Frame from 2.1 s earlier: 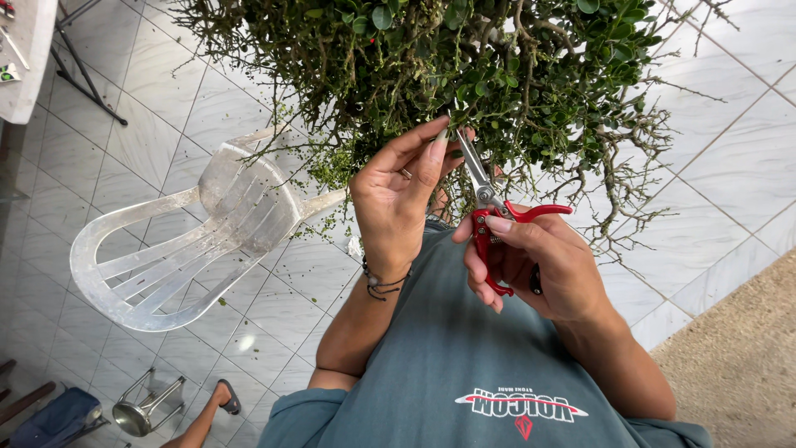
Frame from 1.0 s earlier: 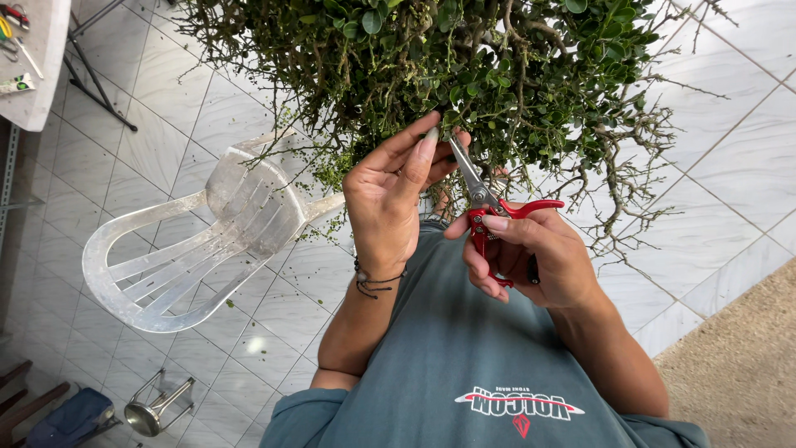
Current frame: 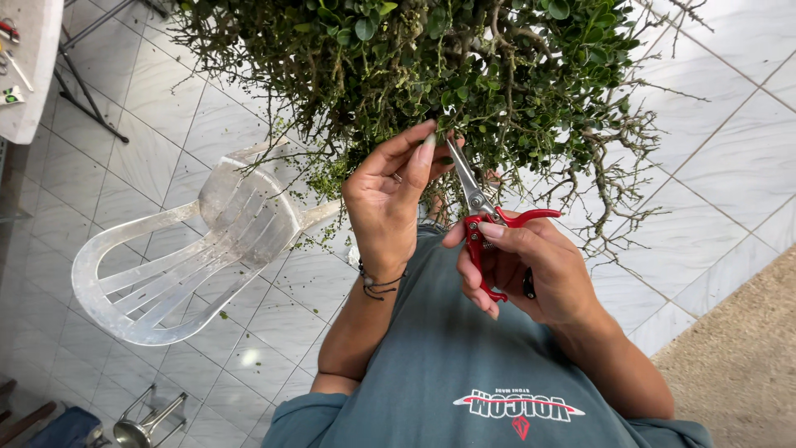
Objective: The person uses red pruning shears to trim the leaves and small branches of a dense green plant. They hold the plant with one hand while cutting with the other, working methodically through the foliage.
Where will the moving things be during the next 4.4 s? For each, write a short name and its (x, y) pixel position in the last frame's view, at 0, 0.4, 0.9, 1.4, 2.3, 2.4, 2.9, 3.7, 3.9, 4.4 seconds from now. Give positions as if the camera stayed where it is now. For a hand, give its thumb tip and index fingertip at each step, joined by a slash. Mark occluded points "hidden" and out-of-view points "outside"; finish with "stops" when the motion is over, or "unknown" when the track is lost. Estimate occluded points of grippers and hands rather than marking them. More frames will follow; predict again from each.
left hand: (428, 148)/(432, 126) (427, 151)/(435, 124) (432, 159)/(423, 129) (428, 158)/(418, 130) (431, 154)/(418, 126) (430, 154)/(419, 126) (429, 154)/(422, 128) (435, 159)/(428, 137) (435, 166)/(428, 147) (441, 171)/(437, 151)
right hand: (486, 226)/(449, 246) (480, 222)/(444, 244) (479, 221)/(456, 230) (473, 213)/(455, 220) (477, 213)/(455, 211) (476, 213)/(455, 212) (478, 211)/(451, 213) (489, 229)/(458, 240) (485, 226)/(454, 245) (470, 220)/(438, 234)

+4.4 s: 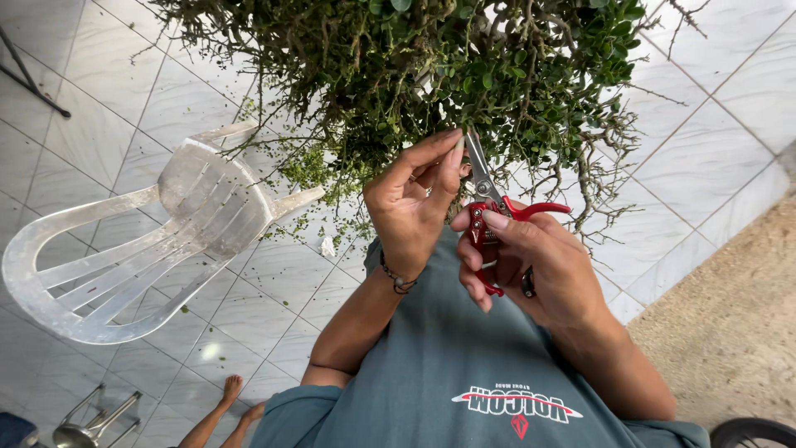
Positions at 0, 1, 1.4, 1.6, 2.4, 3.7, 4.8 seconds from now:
red pruning shears: (490, 204) (499, 197) (503, 192) (501, 188) (559, 108) (555, 93) (566, 110)
left hand: (459, 161)/(456, 140) (446, 161)/(446, 147) (447, 157)/(445, 147) (448, 158)/(446, 146) (447, 161)/(441, 148) (447, 156)/(445, 148) (452, 160)/(449, 147)
right hand: (490, 214)/(453, 228) (498, 207)/(466, 220) (501, 196)/(471, 216) (498, 195)/(478, 221) (586, 118)/(594, 75) (623, 87)/(648, 72) (640, 74)/(628, 72)

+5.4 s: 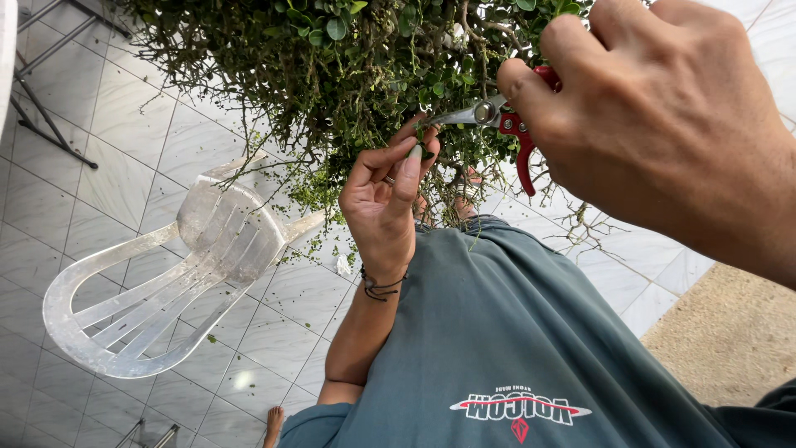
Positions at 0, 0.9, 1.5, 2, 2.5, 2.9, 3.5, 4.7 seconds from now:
red pruning shears: (505, 117) (505, 108) (517, 134) (509, 140) (511, 161) (503, 163) (499, 162) (487, 175)
left hand: (417, 161)/(414, 149) (416, 162)/(412, 150) (411, 164)/(405, 147) (415, 162)/(410, 145) (413, 153)/(404, 127) (407, 149)/(404, 132) (403, 148)/(405, 133) (400, 143)/(408, 132)
right hand: (580, 72)/(559, 82) (552, 40)/(561, 79) (559, 135)/(533, 92) (547, 154)/(519, 109) (570, 168)/(530, 132) (555, 148)/(518, 124) (522, 144)/(515, 124) (529, 185)/(497, 144)

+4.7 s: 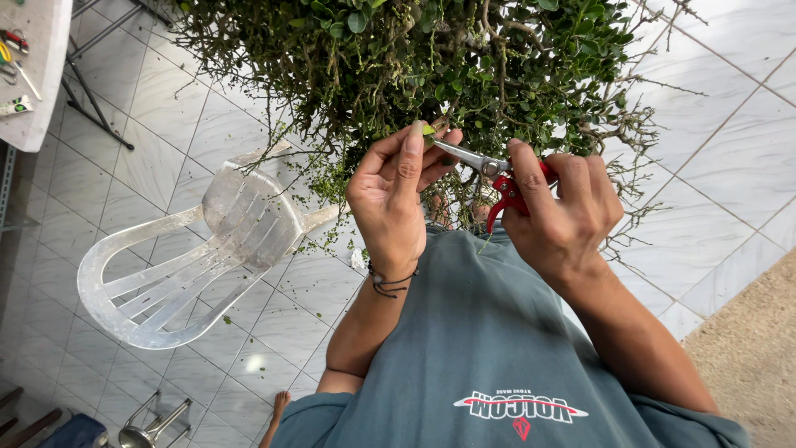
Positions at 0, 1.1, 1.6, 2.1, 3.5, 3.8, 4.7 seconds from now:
red pruning shears: (501, 175) (471, 200) (474, 200) (473, 207) (484, 168) (477, 163) (481, 155)
left hand: (415, 139)/(424, 128) (417, 138)/(421, 130) (413, 138)/(418, 130) (423, 135)/(424, 127) (411, 168)/(430, 126) (397, 162)/(420, 121) (395, 162)/(413, 123)
right hand: (543, 188)/(513, 145) (460, 202)/(459, 245) (459, 207)/(455, 232) (478, 213)/(458, 239) (499, 201)/(499, 156) (497, 195)/(493, 147) (509, 157)/(491, 127)

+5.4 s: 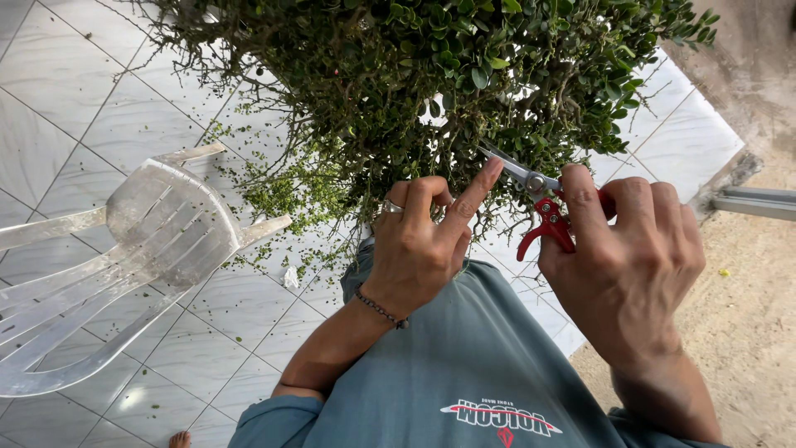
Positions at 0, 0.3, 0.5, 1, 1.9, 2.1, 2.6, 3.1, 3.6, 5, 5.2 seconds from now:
red pruning shears: (547, 199) (545, 192) (538, 186) (520, 210) (521, 218) (512, 229) (488, 216) (508, 226) (507, 216) stops
left hand: (458, 207)/(491, 167) (457, 208)/(485, 164) (459, 208)/(481, 161) (450, 199)/(492, 172) (461, 202)/(501, 176) (460, 203)/(503, 180) (445, 195)/(487, 166) (443, 201)/(506, 180) (446, 194)/(500, 170) stops
right hand: (580, 206)/(573, 173) (603, 183)/(581, 161) (599, 177)/(581, 172) (530, 243)/(535, 202) (526, 253)/(537, 209) (504, 245)/(507, 230) (478, 230)/(475, 222) (509, 243)/(476, 247) (516, 222)/(480, 242) (521, 221)/(482, 244) (523, 223)/(483, 245)

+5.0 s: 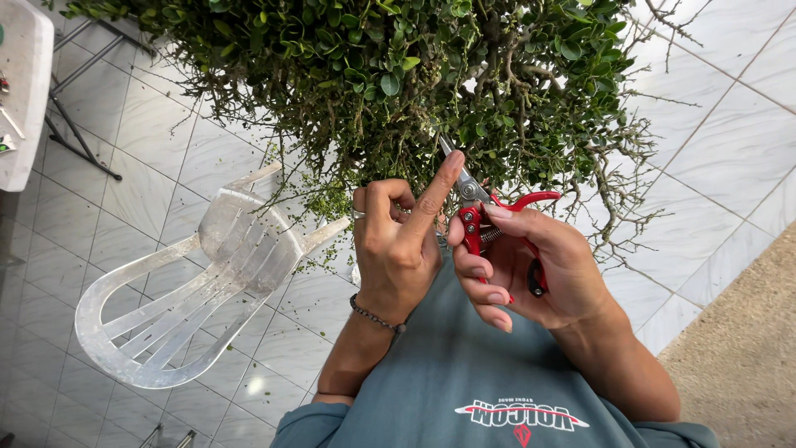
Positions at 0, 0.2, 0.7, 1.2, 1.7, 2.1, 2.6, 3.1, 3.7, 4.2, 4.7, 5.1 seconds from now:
red pruning shears: (478, 205) (477, 205) (471, 220) (444, 228) (472, 236) (484, 199) (490, 191) (484, 178) (491, 173) (488, 167) (492, 168) (493, 160)
left hand: (417, 196)/(451, 161) (419, 195)/(450, 164) (410, 203)/(450, 176) (395, 206)/(430, 180) (386, 216)/(416, 186) (417, 187)/(431, 150) (424, 181)/(436, 145) (430, 182)/(438, 142) (430, 183)/(438, 144) (428, 178)/(439, 143) stops
right hand: (490, 212)/(451, 242) (490, 214)/(451, 244) (469, 239)/(449, 256) (429, 247)/(427, 251) (466, 255)/(472, 236) (490, 233)/(508, 178) (501, 225)/(520, 158) (498, 209)/(510, 147) (500, 210)/(518, 145) (507, 202)/(515, 143) (497, 205)/(512, 150) (497, 200)/(511, 144)

